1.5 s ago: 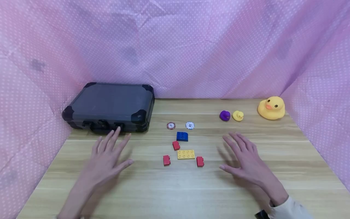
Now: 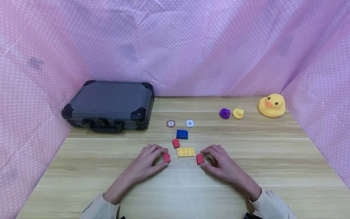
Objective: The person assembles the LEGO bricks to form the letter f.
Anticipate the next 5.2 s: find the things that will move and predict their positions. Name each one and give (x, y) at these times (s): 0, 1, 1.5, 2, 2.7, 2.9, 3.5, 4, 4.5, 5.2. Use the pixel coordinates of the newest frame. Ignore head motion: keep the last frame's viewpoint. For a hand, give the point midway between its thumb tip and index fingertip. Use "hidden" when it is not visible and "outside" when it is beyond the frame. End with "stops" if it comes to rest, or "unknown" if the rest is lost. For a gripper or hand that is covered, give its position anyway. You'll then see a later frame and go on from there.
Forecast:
small red LEGO brick: (167, 158) (167, 158) (168, 159) (170, 159) (174, 161) (175, 161) (178, 162) stops
small red LEGO brick: (200, 159) (200, 159) (201, 160) (202, 158) (198, 158) (195, 159) (189, 160) (185, 161) (183, 160) (182, 160)
left hand: (167, 159) (168, 160) (169, 161) (170, 162) (174, 162) (175, 163) (177, 164) stops
right hand: (200, 161) (200, 162) (200, 163) (201, 162) (198, 161) (194, 162) (188, 163) (183, 164) (180, 164) (178, 163)

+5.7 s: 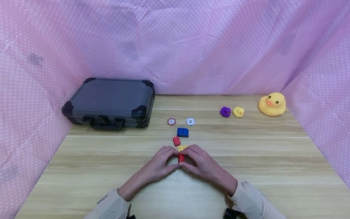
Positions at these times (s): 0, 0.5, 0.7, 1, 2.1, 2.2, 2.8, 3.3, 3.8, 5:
right hand: (178, 161) (177, 162) (177, 162) (177, 162) (177, 162) (177, 162) (188, 153) (188, 153) (188, 153) (185, 159)

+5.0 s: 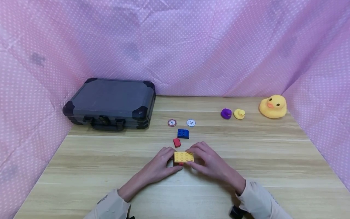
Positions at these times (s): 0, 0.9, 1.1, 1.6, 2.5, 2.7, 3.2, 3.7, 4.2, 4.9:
right hand: (185, 160) (185, 161) (185, 161) (185, 161) (184, 161) (184, 161) (184, 161) (184, 161) (186, 149) (181, 146)

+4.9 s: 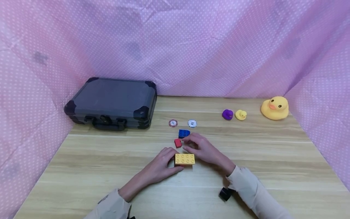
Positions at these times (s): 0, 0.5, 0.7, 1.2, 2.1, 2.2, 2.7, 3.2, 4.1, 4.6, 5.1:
small red LEGO brick: (178, 143) (178, 143) (178, 143) (178, 143) (183, 144) (184, 143) (189, 141) (191, 142) (186, 150) (184, 155) (183, 156)
right hand: (182, 146) (180, 145) (179, 145) (178, 145) (184, 146) (184, 146) (190, 144) (192, 145) (186, 152) (183, 157) (182, 159)

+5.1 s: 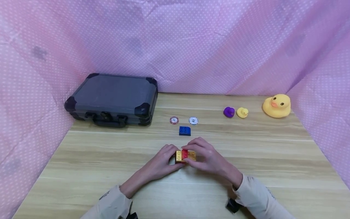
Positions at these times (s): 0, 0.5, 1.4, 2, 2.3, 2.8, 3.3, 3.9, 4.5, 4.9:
right hand: (183, 156) (182, 157) (181, 157) (182, 158) (182, 157) (183, 156) (188, 143) (187, 133) stops

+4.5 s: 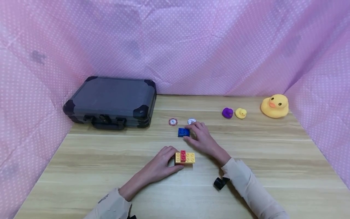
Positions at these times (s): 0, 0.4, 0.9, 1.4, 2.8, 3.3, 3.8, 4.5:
blue LEGO brick: (184, 133) (184, 134) (186, 134) (188, 135) (188, 150) (189, 153) stops
right hand: (184, 133) (183, 135) (185, 135) (188, 137) (189, 152) (189, 155) stops

